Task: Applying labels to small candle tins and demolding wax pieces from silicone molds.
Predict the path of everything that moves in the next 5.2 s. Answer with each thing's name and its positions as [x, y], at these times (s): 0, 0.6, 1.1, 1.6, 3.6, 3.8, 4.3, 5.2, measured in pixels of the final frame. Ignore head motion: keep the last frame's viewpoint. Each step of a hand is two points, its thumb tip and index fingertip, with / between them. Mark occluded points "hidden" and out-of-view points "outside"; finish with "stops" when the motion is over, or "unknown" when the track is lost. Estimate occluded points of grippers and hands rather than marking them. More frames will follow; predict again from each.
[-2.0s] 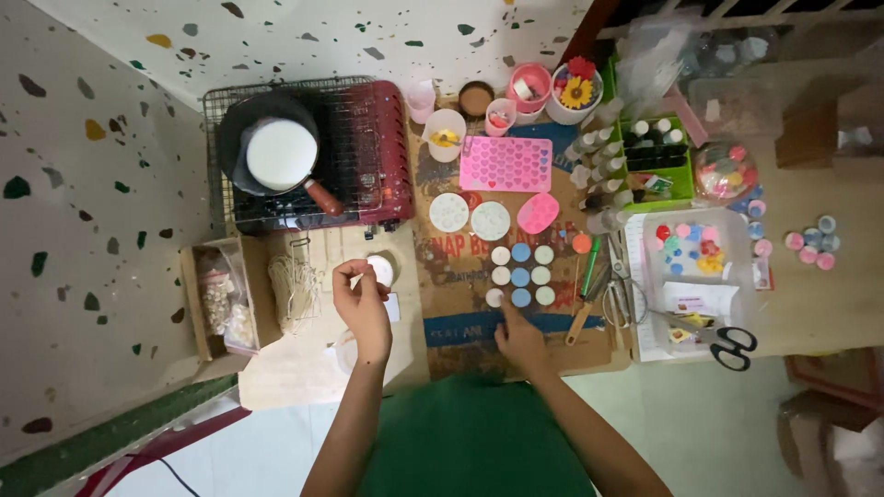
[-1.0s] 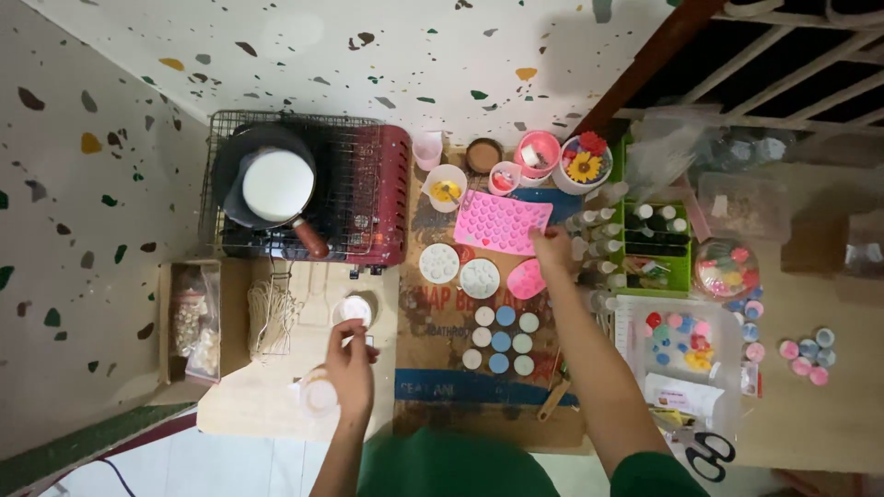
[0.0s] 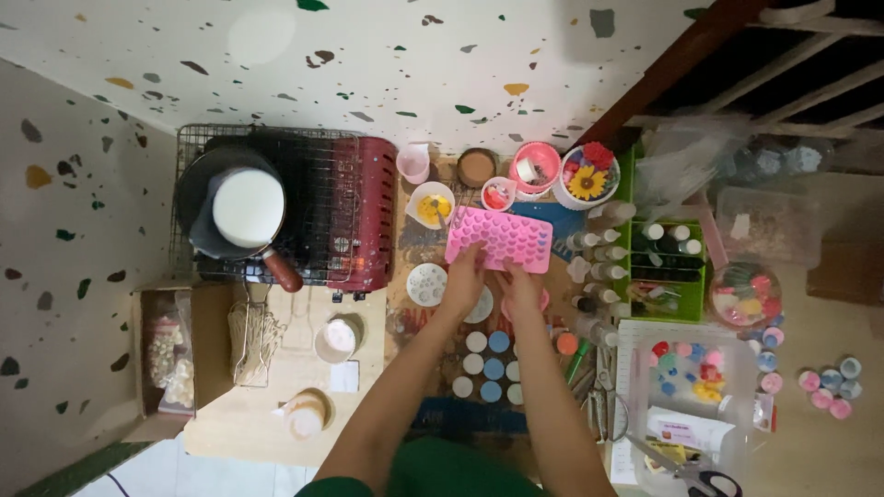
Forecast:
pink silicone heart mold: [499, 240] [499, 231] [501, 235] [503, 244] outside outside [467, 282] [406, 141]
left hand: [482, 268]/[485, 241] [496, 259]/[493, 236] [494, 258]/[497, 245] [503, 251]/[501, 242] unknown
right hand: [504, 256]/[526, 253] [504, 254]/[514, 252] [509, 253]/[512, 255] [515, 254]/[519, 253] [543, 325]/[547, 324] [512, 301]/[510, 298] [501, 246]/[503, 250] [495, 242]/[508, 241]

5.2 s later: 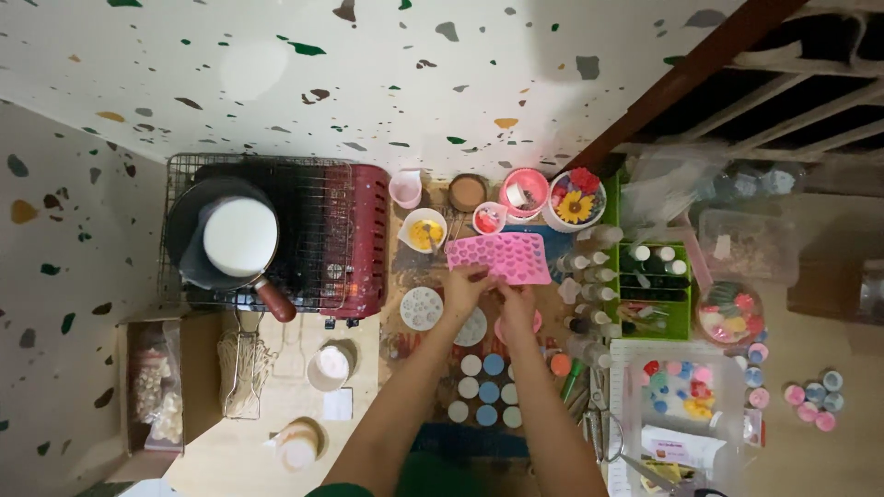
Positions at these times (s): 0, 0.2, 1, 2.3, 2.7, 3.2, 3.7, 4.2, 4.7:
pink silicone heart mold: [499, 257] [502, 245] [513, 230] [519, 249] [516, 254] hidden outside hidden hidden
small pale wax hearts: hidden hidden hidden hidden hidden hidden [491, 308] [470, 356] hidden
left hand: [494, 279]/[487, 266] [497, 281]/[490, 270] [495, 284]/[490, 273] [497, 289]/[493, 274] [500, 292]/[495, 277] [498, 288]/[498, 274] [478, 297]/[499, 290] [470, 332]/[491, 336] [527, 441]/[518, 423]
right hand: [495, 274]/[507, 272] [496, 278]/[510, 270] [499, 275]/[509, 277] [505, 276]/[514, 272] [502, 274]/[518, 268] [529, 275]/[539, 269] [581, 295]/[585, 289] [606, 353]/[605, 340] [574, 411]/[563, 400]

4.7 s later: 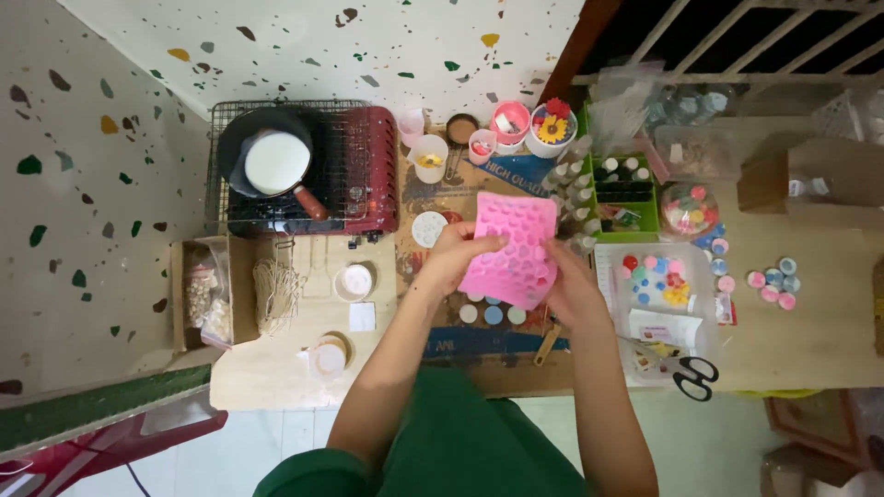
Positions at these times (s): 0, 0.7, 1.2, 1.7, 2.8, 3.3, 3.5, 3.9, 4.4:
pink silicone heart mold: [511, 250] [509, 261] [503, 262] [497, 262] [555, 316] [529, 289] stops
left hand: [508, 247]/[500, 241] [500, 264]/[494, 257] [500, 261]/[493, 255] [486, 250]/[481, 244] [450, 279]/[452, 289] [522, 308]/[522, 284] [522, 303]/[518, 275] [520, 301]/[505, 271] [522, 302]/[516, 286]
right hand: [549, 245]/[541, 243] [524, 275]/[535, 255] [528, 273]/[529, 250] [525, 282]/[523, 256] [581, 329]/[582, 304] [546, 292]/[553, 276] [541, 289]/[547, 272] [539, 289]/[545, 269] [534, 295]/[544, 270]

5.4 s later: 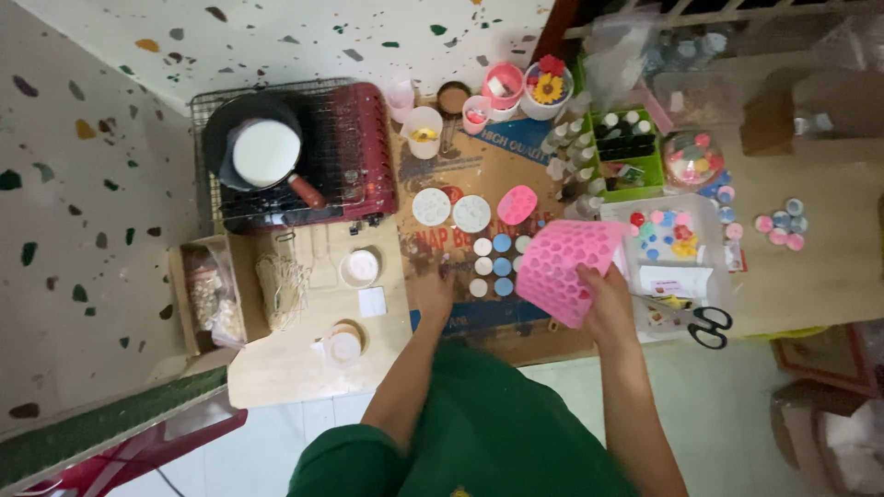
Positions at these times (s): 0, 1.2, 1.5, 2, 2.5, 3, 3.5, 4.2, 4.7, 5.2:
left hand: [447, 269]/[438, 253] [556, 277]/[552, 262] [560, 276]/[553, 262] [565, 282]/[558, 263] [564, 281]/[562, 270] [566, 281]/[563, 268] [563, 280]/[562, 272] [566, 275]/[560, 270] [566, 272]/[560, 265] [453, 286]/[444, 294]
right hand: [580, 268]/[590, 255] [564, 256]/[574, 241] [563, 251]/[572, 238] [576, 252]/[584, 235] [574, 251]/[579, 245] [575, 257]/[586, 254] [571, 256]/[582, 251] [584, 254]/[587, 255] [586, 252]/[589, 254] [600, 268]/[600, 264]

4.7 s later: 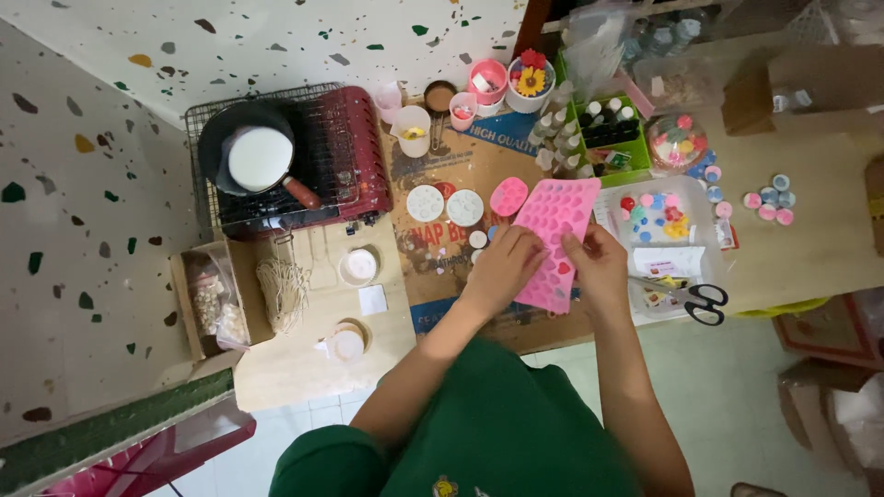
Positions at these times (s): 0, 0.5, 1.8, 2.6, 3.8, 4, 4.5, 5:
pink silicone heart mold: [554, 240] [559, 259] [516, 239] [499, 233] [437, 250] [426, 258] [391, 251] [398, 246]
left hand: [547, 253]/[541, 247] [446, 281]/[437, 289] [517, 240]/[507, 245] [492, 238]/[484, 223] [439, 244]/[423, 240] [417, 246]/[400, 241] [388, 252]/[367, 243] [392, 249]/[368, 233]
right hand: [567, 234]/[571, 236] [584, 251]/[585, 248] [549, 248]/[582, 217] [494, 256]/[501, 240] [438, 258]/[440, 248] [445, 248]/[447, 241] [442, 278]/[450, 278] [426, 261]/[428, 252]

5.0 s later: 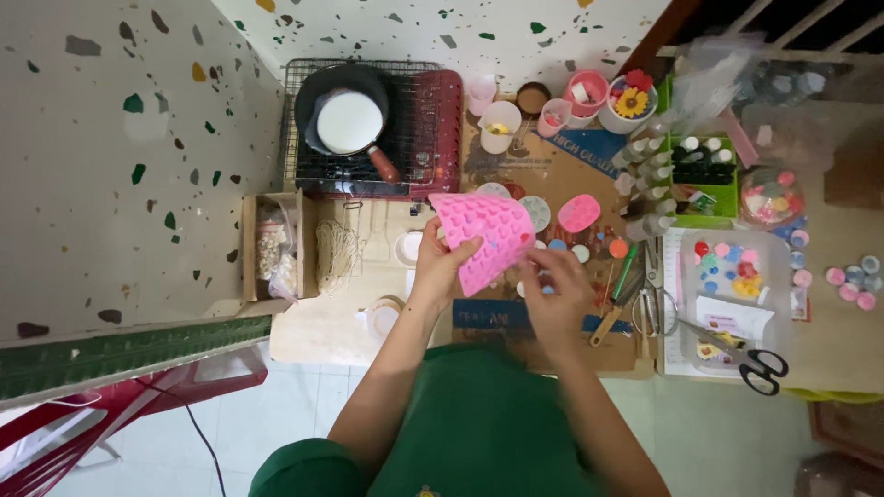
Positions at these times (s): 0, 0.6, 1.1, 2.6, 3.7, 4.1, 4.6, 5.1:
pink silicone heart mold: [485, 237] [510, 270] [532, 266] [493, 251] [479, 243] [486, 249] [495, 260] [493, 256]
left hand: [482, 240]/[455, 217] [509, 257]/[495, 239] [519, 267]/[513, 249] [480, 246]/[482, 239] [470, 238]/[467, 233] [478, 246]/[471, 243] [489, 247]/[485, 246] [484, 251]/[480, 249]
right hand: [520, 260]/[524, 252] [509, 270]/[517, 252] [522, 280]/[535, 264] [520, 256]/[519, 247] [540, 244]/[536, 243] [509, 278]/[514, 271] [486, 265]/[492, 251] [488, 269]/[495, 251]

